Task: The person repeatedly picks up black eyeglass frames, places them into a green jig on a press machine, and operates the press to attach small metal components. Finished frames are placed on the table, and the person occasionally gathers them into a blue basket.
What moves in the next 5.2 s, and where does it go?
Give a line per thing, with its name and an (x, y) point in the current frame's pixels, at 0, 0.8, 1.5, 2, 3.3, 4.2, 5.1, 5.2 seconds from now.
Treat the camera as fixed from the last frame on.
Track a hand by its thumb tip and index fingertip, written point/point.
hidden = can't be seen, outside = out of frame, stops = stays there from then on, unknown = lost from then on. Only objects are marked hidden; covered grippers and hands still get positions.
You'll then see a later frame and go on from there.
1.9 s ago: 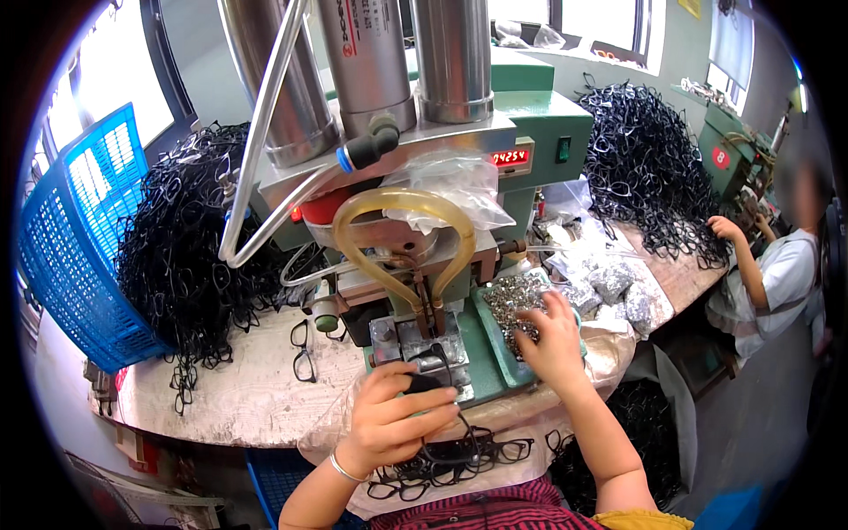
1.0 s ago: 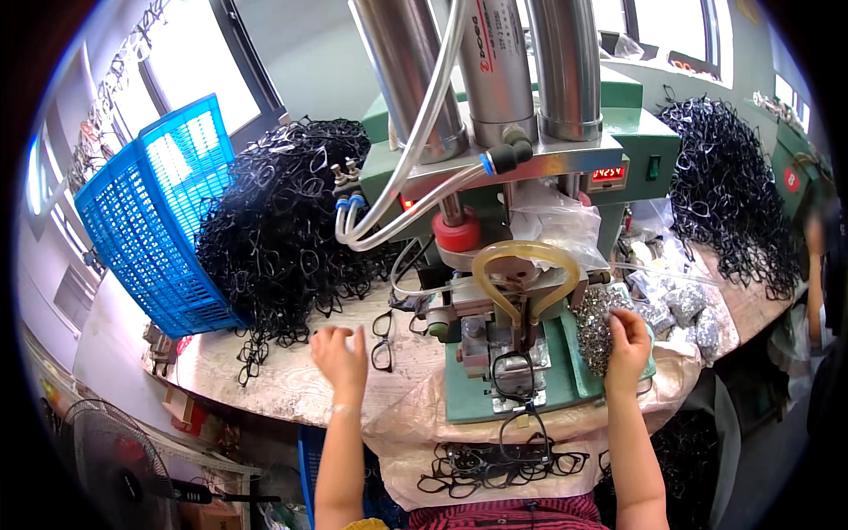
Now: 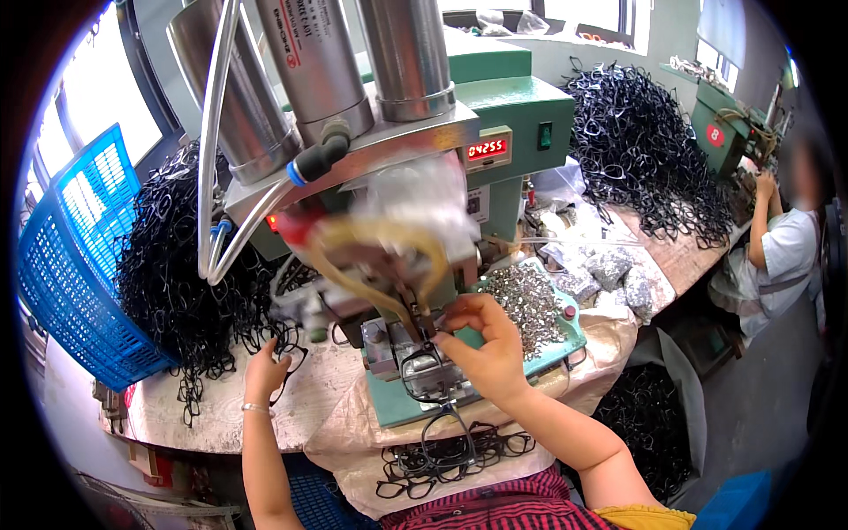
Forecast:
black eyeglass frame: (282, 367) (437, 404) (450, 402) (450, 402) hidden hidden hidden hidden
black eyeglass frame: hidden hidden hidden (290, 361) (442, 405) (438, 404) (438, 404) hidden
black eyeglass frame: hidden hidden hidden hidden hidden hidden (258, 363) (279, 409)
black eyeglass frame: hidden hidden hidden hidden hidden hidden (251, 359) (270, 409)
black eyeglass frame: hidden hidden hidden hidden hidden hidden (286, 384) (308, 438)
left hand: (286, 355)/(275, 346) (445, 420)/(452, 408) (247, 346)/(248, 341) (282, 368)/(283, 360) (444, 416)/(455, 403) (260, 313)/(251, 325) (228, 344)/(249, 342) (257, 364)/(279, 374)
right hand: (436, 340)/(450, 309) (517, 323)/(518, 315) (519, 306)/(521, 299) (565, 341)/(566, 335) (529, 318)/(532, 311) (543, 324)/(544, 316) (435, 342)/(447, 304) (432, 350)/(443, 305)

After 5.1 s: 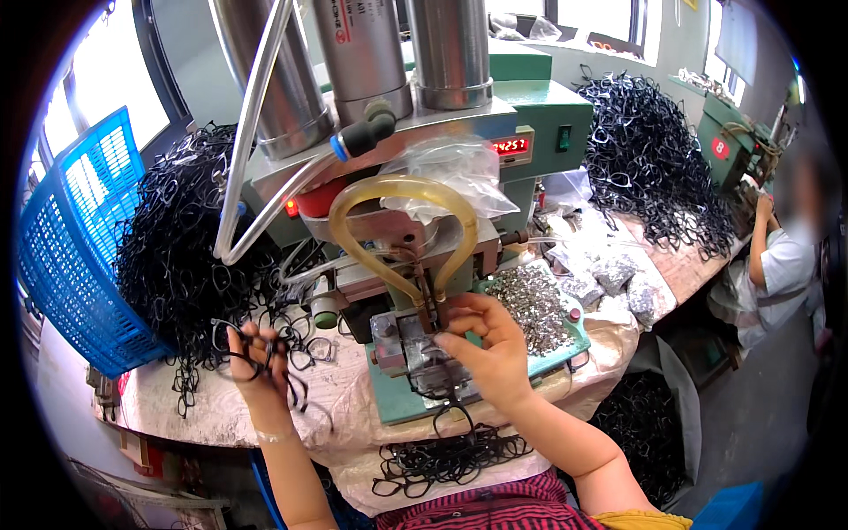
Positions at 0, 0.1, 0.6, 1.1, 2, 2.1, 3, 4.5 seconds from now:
black eyeglass frame: (258, 355) (279, 403) (440, 395) (444, 404) (442, 405) (442, 405) hidden hidden
black eyeglass frame: (252, 351) (271, 403) (430, 451) (439, 460) (321, 414) (305, 381) (453, 405) (448, 404)
black eyeglass frame: (286, 378) (308, 433) (422, 490) (393, 475) (355, 451) (340, 415) (394, 376) (380, 384)
left hand: (228, 335)/(251, 334) (259, 356)/(282, 366) (449, 386)/(473, 415) (444, 437)/(479, 417) (337, 397)/(364, 392) (322, 367)/(335, 365) (460, 417)/(479, 398) (423, 384)/(405, 376)
right hand: (443, 339)/(455, 302) (439, 347)/(452, 303) (528, 326)/(530, 316) (554, 290)/(557, 290) (516, 332)/(517, 322) (485, 331)/(485, 319) (528, 321)/(531, 312) (514, 330)/(517, 324)

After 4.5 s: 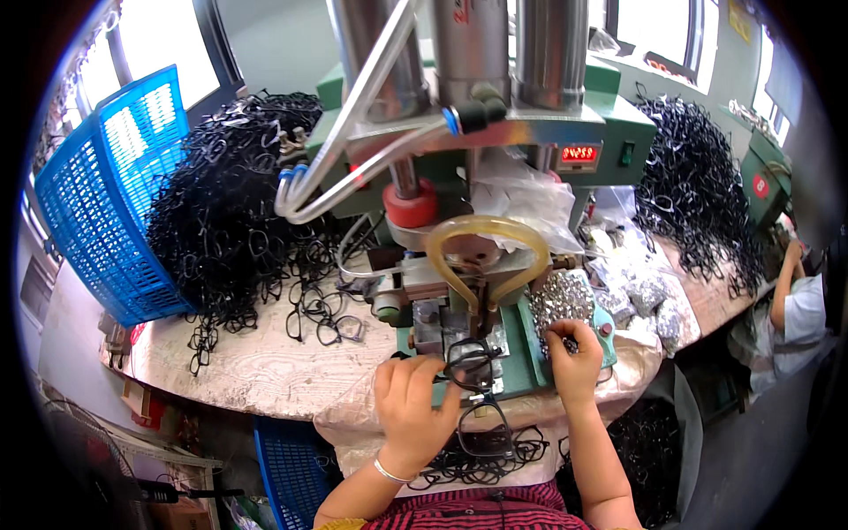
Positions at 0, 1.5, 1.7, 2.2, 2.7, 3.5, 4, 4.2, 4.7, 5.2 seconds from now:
black eyeglass frame: (417, 367) (484, 398) (479, 396) (479, 396) (479, 396) hidden hidden hidden hidden hidden
black eyeglass frame: hidden hidden hidden (333, 316) (328, 333) (443, 373) (479, 397) stops
black eyeglass frame: hidden hidden hidden hidden hidden (303, 308) (303, 308) (303, 308) (293, 304) (326, 324)
left hand: (457, 374)/(442, 363) (468, 404)/(486, 389) (400, 403)/(407, 387) (331, 306)/(326, 304) (323, 323)/(321, 324) (446, 396)/(447, 385) (479, 414)/(488, 397) (371, 429)/(372, 422) (301, 301)/(295, 299) (326, 314)/(328, 316)
right hand: (549, 335)/(553, 329) (537, 295)/(537, 293) (546, 305)/(547, 304) (565, 300)/(562, 291) (552, 342)/(550, 328) (526, 330)/(525, 309) (545, 322)/(546, 313) (583, 315)/(583, 309) (562, 311)/(564, 304) (508, 326)/(514, 309)

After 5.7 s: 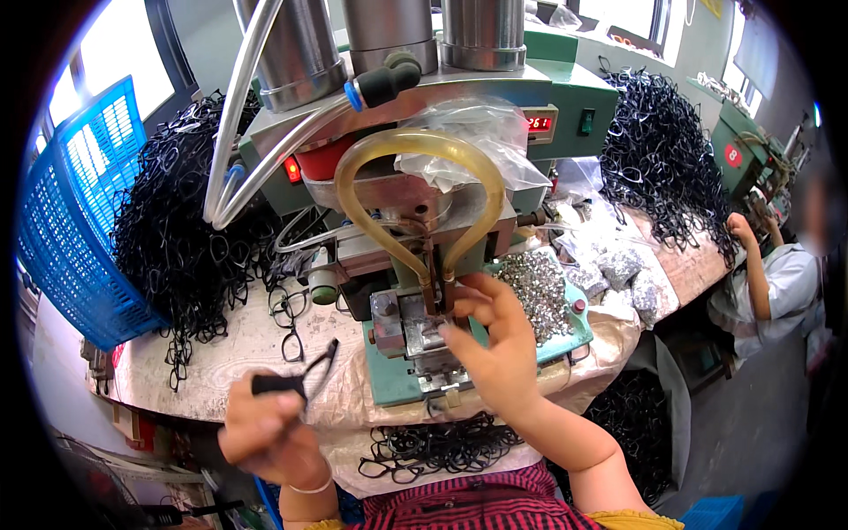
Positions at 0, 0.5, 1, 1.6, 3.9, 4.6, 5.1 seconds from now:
black eyeglass frame: (305, 378) (442, 389) (460, 392) (460, 392) hidden hidden hidden
black eyeglass frame: (289, 331) (289, 331) (289, 331) (267, 347) (440, 392) (440, 392) hidden
black eyeglass frame: hidden hidden hidden hidden hidden (312, 351) (445, 389)
left hand: (275, 420)/(267, 421) (447, 401)/(457, 390) (222, 392)/(197, 377) (276, 355)/(269, 337) unknown
right hand: (445, 331)/(463, 278) (524, 298)/(526, 291) (573, 297)/(561, 289) (574, 332)/(574, 324) (548, 312)/(549, 305) (443, 320)/(459, 278) (522, 310)/(530, 293)

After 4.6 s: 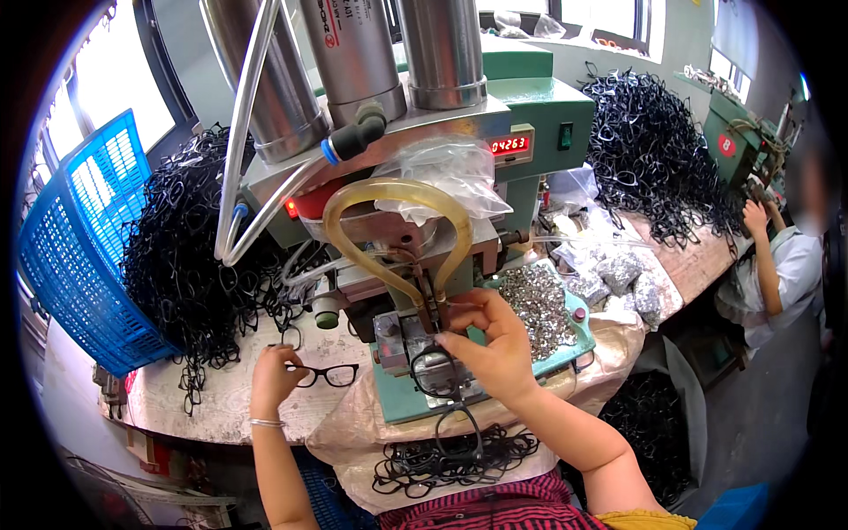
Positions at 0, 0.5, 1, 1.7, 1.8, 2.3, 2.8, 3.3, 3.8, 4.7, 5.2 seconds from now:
black eyeglass frame: (322, 375) (447, 402) (447, 405) (450, 404) (450, 404) (450, 404) hidden hidden hidden hidden hidden
black eyeglass frame: hidden hidden hidden (349, 340) (319, 351) (321, 355) (426, 394) (448, 401) (450, 401) (450, 401) hidden
black eyeglass frame: hidden hidden hidden hidden hidden hidden hidden hidden hidden (278, 306) (313, 380)
left hand: (303, 371)/(298, 365) (495, 458)/(456, 450) (468, 463)/(443, 446) (335, 338)/(340, 323) (314, 353)/(313, 338) (316, 357)/(322, 352) (441, 440)/(440, 427) (458, 418)/(465, 402) (283, 334)/(286, 328) (282, 312)/(280, 309) (317, 383)/(324, 387)
right hand: (444, 338)/(456, 297) (523, 323)/(529, 306) (529, 305)/(530, 299) (570, 323)/(572, 316) (585, 341)/(587, 334) (456, 334)/(469, 299) (469, 346)/(472, 310) (512, 327)/(511, 318) (541, 300)/(541, 295) (455, 331)/(461, 309) (452, 361)/(458, 313)

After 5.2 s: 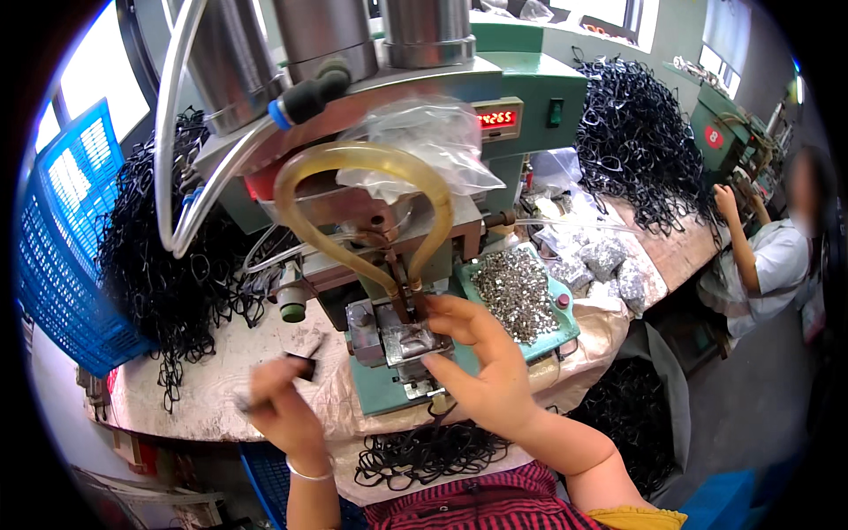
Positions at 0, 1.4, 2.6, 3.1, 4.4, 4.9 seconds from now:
black eyeglass frame: (289, 374) (442, 388) hidden hidden hidden hidden
black eyeglass frame: hidden (267, 304) (431, 395) (435, 386) (446, 389) hidden
black eyeglass frame: hidden hidden hidden hidden (242, 354) (265, 348)
left hand: (291, 379)/(299, 383) (280, 322)/(278, 317) (434, 415)/(437, 403) (432, 409)/(438, 395) (234, 339)/(234, 358) (222, 354)/(230, 360)
right hand: (431, 354)/(437, 302) (542, 314)/(542, 308) (481, 322)/(481, 300) (478, 286)/(478, 276) (530, 308)/(529, 303) (466, 323)/(467, 310)

